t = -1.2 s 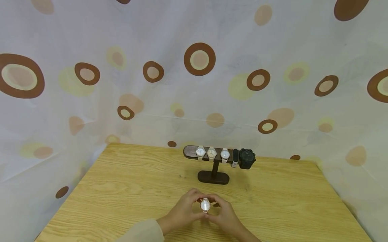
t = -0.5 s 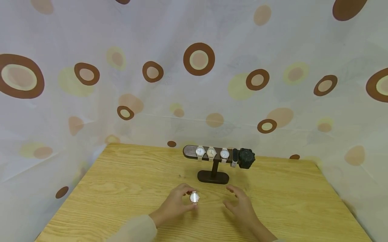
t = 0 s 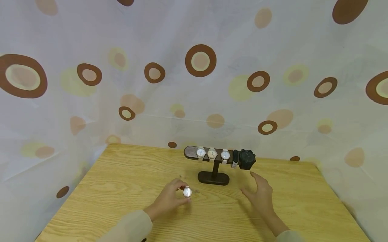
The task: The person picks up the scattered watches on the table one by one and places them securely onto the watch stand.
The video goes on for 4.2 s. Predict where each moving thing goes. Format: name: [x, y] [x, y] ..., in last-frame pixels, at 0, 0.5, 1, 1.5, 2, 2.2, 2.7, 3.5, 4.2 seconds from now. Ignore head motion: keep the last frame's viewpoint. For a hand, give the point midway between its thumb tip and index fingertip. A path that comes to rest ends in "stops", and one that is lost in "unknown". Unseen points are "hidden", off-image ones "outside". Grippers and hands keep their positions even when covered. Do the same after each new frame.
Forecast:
small rose-gold watch with a shiny round face: [187, 192] [180, 177] [178, 171] [178, 155] [183, 149] [185, 148] [185, 151] [187, 150] [191, 151]
left hand: [195, 191] [188, 177] [186, 170] [186, 156] [191, 149] [193, 149] [193, 150] [195, 150] [198, 150]
right hand: [248, 177] [253, 162] [248, 157] stops

